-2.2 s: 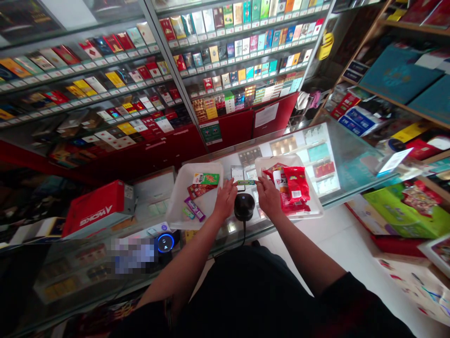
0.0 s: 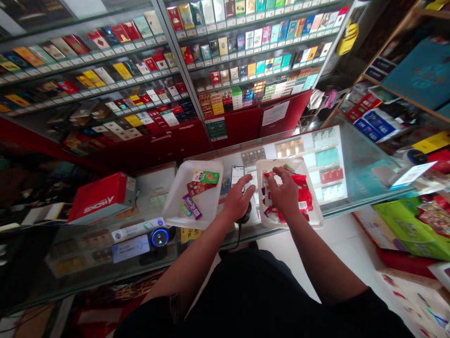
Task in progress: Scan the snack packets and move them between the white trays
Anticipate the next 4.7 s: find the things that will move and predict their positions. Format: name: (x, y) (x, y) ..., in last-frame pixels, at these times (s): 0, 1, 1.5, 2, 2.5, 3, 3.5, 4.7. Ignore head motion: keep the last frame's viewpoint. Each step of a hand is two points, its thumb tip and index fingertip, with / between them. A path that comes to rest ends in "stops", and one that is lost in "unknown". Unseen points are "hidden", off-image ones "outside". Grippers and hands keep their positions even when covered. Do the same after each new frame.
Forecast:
purple snack packet: (192, 207) (197, 210) (197, 210) (199, 204) (192, 196) (203, 193) (221, 189) (232, 189)
left hand: (253, 185)/(253, 176) (189, 202)/(191, 198) unknown
right hand: (271, 177)/(273, 169) (191, 213)/(195, 210) (192, 215)/(198, 211) (197, 211)/(200, 211) (197, 204)/(195, 200) (216, 194)/(214, 186) (238, 188)/(234, 181) (249, 186)/(245, 181)

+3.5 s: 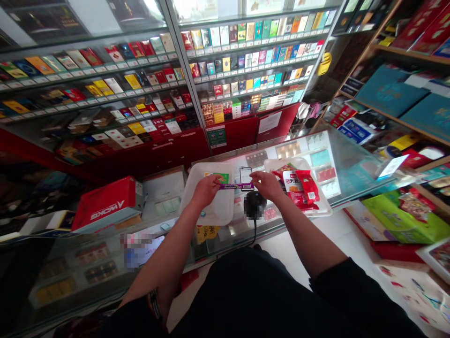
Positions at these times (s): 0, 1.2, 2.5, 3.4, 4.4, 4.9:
purple snack packet: (236, 186) (245, 185) (278, 188) (278, 195) (277, 192) (277, 192)
left hand: (219, 185)/(222, 178) (229, 183)/(231, 179) (272, 174)/(277, 171) (272, 179)/(273, 177) (197, 210)/(198, 208) (202, 210)/(202, 208)
right hand: (255, 181)/(250, 176) (262, 181)/(258, 177) (291, 204)/(288, 200) (285, 198)/(284, 198) (215, 209)/(214, 210) (202, 217)/(203, 217)

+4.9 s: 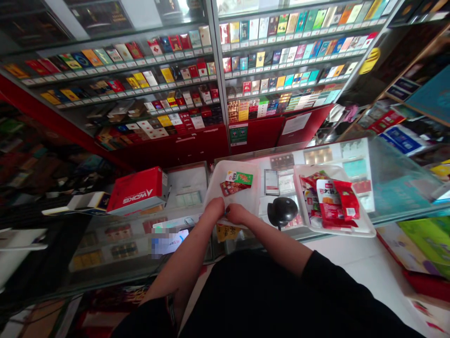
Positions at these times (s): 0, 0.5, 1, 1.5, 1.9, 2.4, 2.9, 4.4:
small light green snack packet: hidden (225, 208) (231, 201) (235, 195) (250, 191) (273, 188) (288, 187) (293, 184)
right hand: (225, 215)/(226, 215) (224, 214)/(225, 215) (236, 205)/(235, 202) (243, 198)/(242, 194) (258, 191)/(257, 188) (281, 192)/(278, 186) (294, 189)/(289, 185) (297, 187)/(295, 184)

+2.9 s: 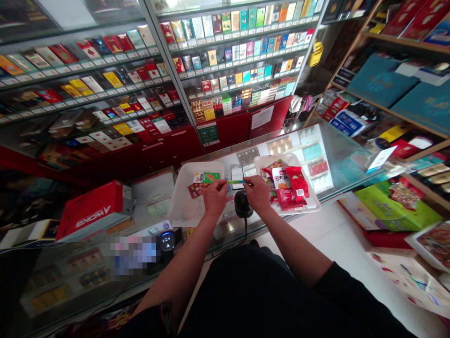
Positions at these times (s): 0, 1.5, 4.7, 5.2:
right hand: (246, 183)/(242, 179) (250, 180)/(249, 177) (260, 182)/(256, 180) (212, 181)/(211, 180)

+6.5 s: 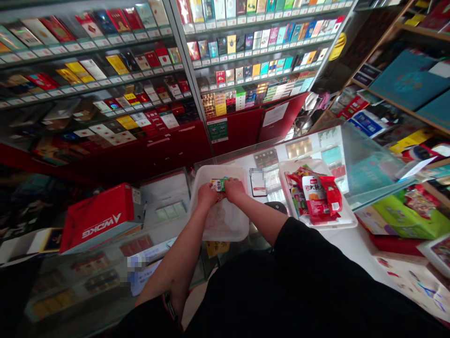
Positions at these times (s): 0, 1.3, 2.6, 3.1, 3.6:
green and white snack packet: (221, 184) (237, 189) (258, 186) (281, 177) (310, 169)
left hand: (213, 189)/(213, 185) (222, 190)/(221, 183) (245, 188)/(245, 179) (268, 179)/(269, 179) (299, 176)/(301, 177)
right hand: (228, 187)/(227, 185) (255, 185)/(247, 177) (281, 185)/(273, 179) (302, 172)/(295, 173) (331, 167)/(323, 167)

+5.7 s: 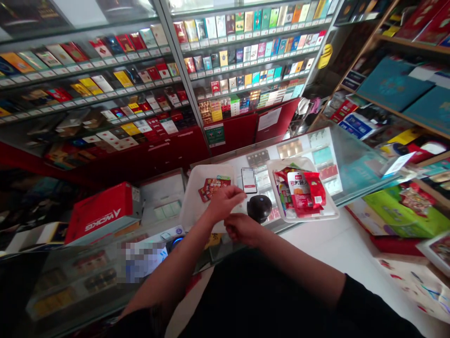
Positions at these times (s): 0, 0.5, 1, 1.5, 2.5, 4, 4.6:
dark red snack packet: (208, 191) (208, 191) (215, 185) (213, 187) (229, 182) (273, 181) (298, 192)
left hand: (243, 197)/(245, 199) (213, 192)/(214, 189) (212, 191)/(214, 181) unknown
right hand: (225, 220)/(228, 225) (218, 203)/(218, 201) (218, 199)/(219, 191) (219, 194)/(218, 191) (245, 176)/(239, 172) (293, 180)/(287, 176) (307, 202)/(308, 200)

